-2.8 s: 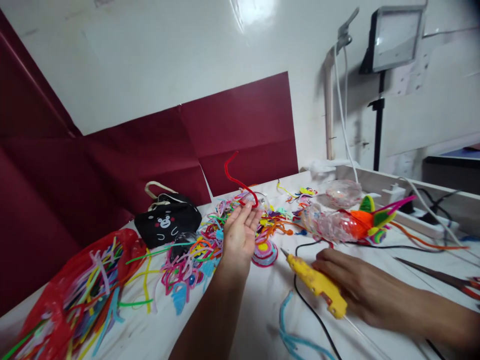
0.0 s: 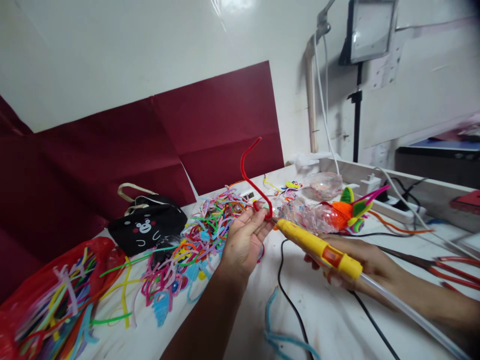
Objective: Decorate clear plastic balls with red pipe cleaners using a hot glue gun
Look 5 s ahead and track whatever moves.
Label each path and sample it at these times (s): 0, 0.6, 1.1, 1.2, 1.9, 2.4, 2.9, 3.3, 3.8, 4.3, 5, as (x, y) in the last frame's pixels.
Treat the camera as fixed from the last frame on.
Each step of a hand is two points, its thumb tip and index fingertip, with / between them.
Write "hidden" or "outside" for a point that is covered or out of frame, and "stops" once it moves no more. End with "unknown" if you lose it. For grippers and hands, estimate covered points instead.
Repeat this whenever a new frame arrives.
yellow hot glue gun: (321, 250) (320, 248) (321, 247) (322, 247) (321, 249) (326, 262) (319, 290) (325, 289) stops
clear plastic ball half: (262, 209) (262, 208) (262, 209) (262, 208) (263, 208) (254, 205) (249, 204) (257, 206) (261, 207) (260, 206) (262, 203)
red pipe cleaner: (251, 183) (249, 183) (247, 184) (247, 184) (256, 182) (249, 180) (248, 179) (259, 178) (261, 180) (265, 179) (265, 178)
left hand: (264, 211)/(260, 205) (264, 212)/(261, 206) (267, 211)/(260, 206) (267, 211)/(260, 206) (265, 212)/(261, 208) (258, 207)/(253, 206) (255, 206)/(246, 206) (265, 207)/(254, 204) (268, 209)/(256, 204) (274, 210)/(259, 202) (276, 215)/(260, 202)
right hand: (322, 278)/(313, 272) (326, 272)/(314, 273) (327, 273)/(311, 259) (331, 272)/(310, 254) (325, 267)/(309, 247) (332, 270)/(313, 253) (335, 285)/(316, 279) (268, 218)/(278, 213) (263, 212)/(273, 205) (264, 209)/(275, 204) (265, 206)/(276, 206)

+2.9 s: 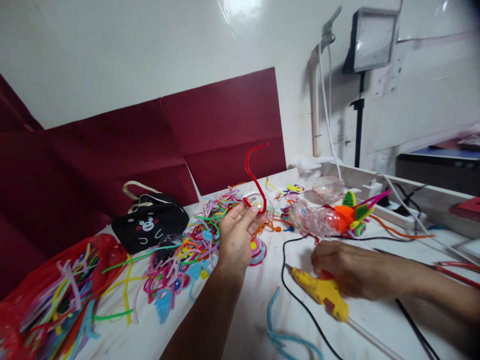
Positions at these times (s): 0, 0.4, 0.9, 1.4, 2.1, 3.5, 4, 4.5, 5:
clear plastic ball half: (254, 204) (262, 206) (266, 207) (266, 206) (268, 203) (268, 203) (268, 205) (256, 203) (252, 204)
red pipe cleaner: (254, 179) (265, 178) (268, 180) (271, 179) (272, 179) (273, 181) (273, 183) (256, 181) (248, 183)
left hand: (260, 205)/(251, 206) (270, 207)/(260, 204) (273, 209)/(261, 204) (280, 209)/(265, 202) (282, 214)/(266, 202) (285, 215)/(269, 200) (284, 216)/(267, 201) (272, 210)/(254, 198) (266, 207)/(250, 201)
right hand: (337, 286)/(319, 279) (274, 216)/(283, 213) (270, 211)/(278, 206) (270, 208)/(281, 204) (272, 205)/(281, 206) (270, 206)/(279, 206) (269, 208)/(279, 207) (258, 205)/(264, 194) (253, 206)/(254, 194)

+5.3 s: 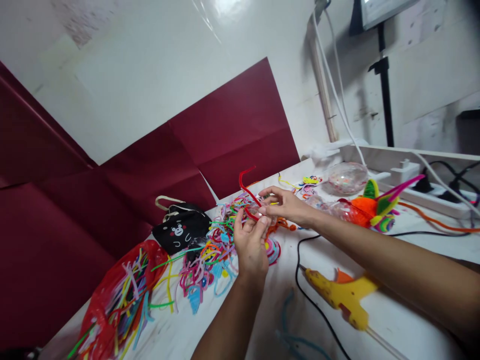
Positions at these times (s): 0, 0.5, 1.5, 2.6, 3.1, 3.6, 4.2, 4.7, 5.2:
red pipe cleaner: (248, 192) (249, 198) (247, 205) stops
left hand: (267, 215)/(243, 206) (263, 221)/(248, 214) (272, 225)/(249, 213) (264, 221)/(248, 213) (262, 220)/(248, 214) (261, 221)/(248, 214) (272, 226)/(248, 214) (272, 227)/(248, 216) (271, 230)/(245, 216)
right hand: (258, 212)/(260, 198) (262, 219)/(261, 202) (265, 223)/(262, 205) (266, 223)/(262, 203) (265, 222)/(262, 205) (267, 224)/(261, 205) (266, 225)/(262, 204) (266, 227)/(260, 206) (267, 229)/(259, 205)

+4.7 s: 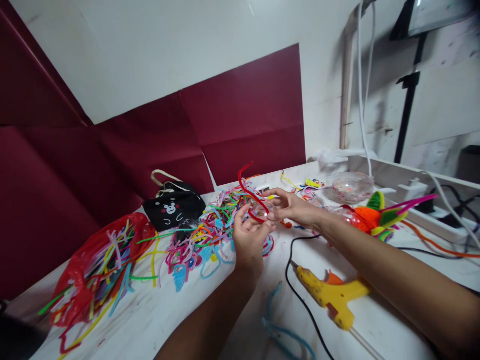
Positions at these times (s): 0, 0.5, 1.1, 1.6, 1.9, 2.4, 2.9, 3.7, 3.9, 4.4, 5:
clear plastic ball half: (259, 210) (259, 210) (258, 210) (258, 210) (259, 209) (268, 196) (282, 178) (284, 178) (279, 184) (272, 194) (277, 201)
red pipe cleaner: (251, 194) (250, 194) (251, 194) (251, 194) (253, 193) (268, 178) (286, 156) (287, 156) (282, 162) (272, 176) (274, 184)
pile of colorful pipe cleaner scraps: (211, 227) (211, 227) (211, 227) (211, 227) (211, 227) (211, 227) (223, 215) (222, 212) (210, 215) stops
left hand: (274, 219)/(249, 205) (274, 222)/(246, 205) (275, 222)/(247, 204) (274, 221)/(247, 203) (275, 221)/(248, 204) (265, 213)/(243, 201) (271, 213)/(276, 208) (251, 198)/(254, 195) (249, 182)/(251, 176) (276, 208)/(274, 186) (267, 205)/(278, 195)
right hand: (267, 219)/(263, 198) (268, 220)/(263, 196) (269, 221)/(262, 196) (268, 222)/(263, 197) (268, 221)/(264, 197) (274, 204)/(273, 183) (287, 184)/(289, 166) (287, 185)/(290, 166) (284, 190)/(285, 171) (281, 204)/(275, 183) (287, 209)/(272, 187)

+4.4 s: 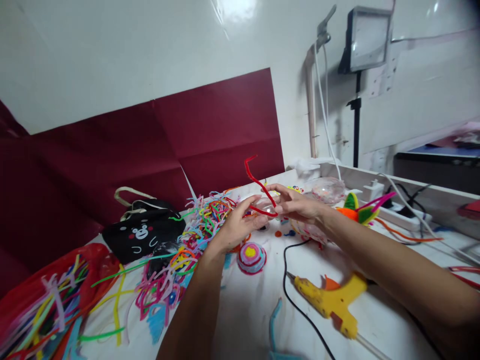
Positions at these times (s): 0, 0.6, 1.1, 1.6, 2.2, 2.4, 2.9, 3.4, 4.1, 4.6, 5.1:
clear plastic ball half: (263, 204) (268, 211) (267, 207) (254, 202) (251, 200) (251, 201) (252, 202) (261, 194) (260, 201) stops
red pipe cleaner: (261, 186) (263, 194) (260, 192) (246, 187) (242, 188) (242, 187) (243, 188) (252, 183) (260, 197) stops
left hand: (270, 218)/(263, 196) (258, 216)/(267, 204) (252, 213)/(261, 200) (238, 212)/(243, 194) (234, 210)/(239, 195) (235, 211)/(239, 195) (236, 210)/(239, 195) (251, 207)/(248, 191) (249, 200)/(252, 197) (249, 201)/(256, 199) (249, 202)/(258, 201)
right hand: (274, 214)/(264, 192) (280, 218)/(262, 197) (278, 212)/(265, 197) (270, 202)/(266, 195) (262, 198)/(266, 194) (262, 200)/(266, 193) (262, 200)/(268, 192) (271, 192)/(283, 182) (266, 198)/(278, 186) stops

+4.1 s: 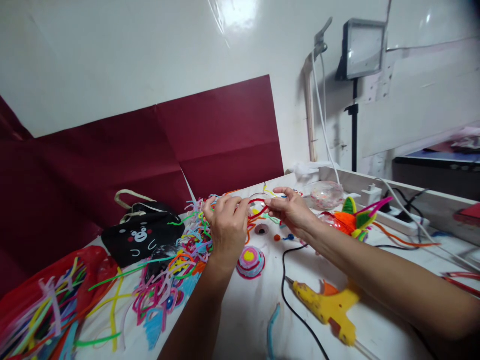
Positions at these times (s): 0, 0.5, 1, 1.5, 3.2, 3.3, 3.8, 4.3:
left hand: (247, 204)/(251, 201) (248, 205)/(255, 203) (247, 207)/(257, 205) (249, 208)/(258, 207) (244, 209)/(257, 208) (243, 209)/(258, 207) (244, 211)/(261, 206) (243, 210)/(255, 210)

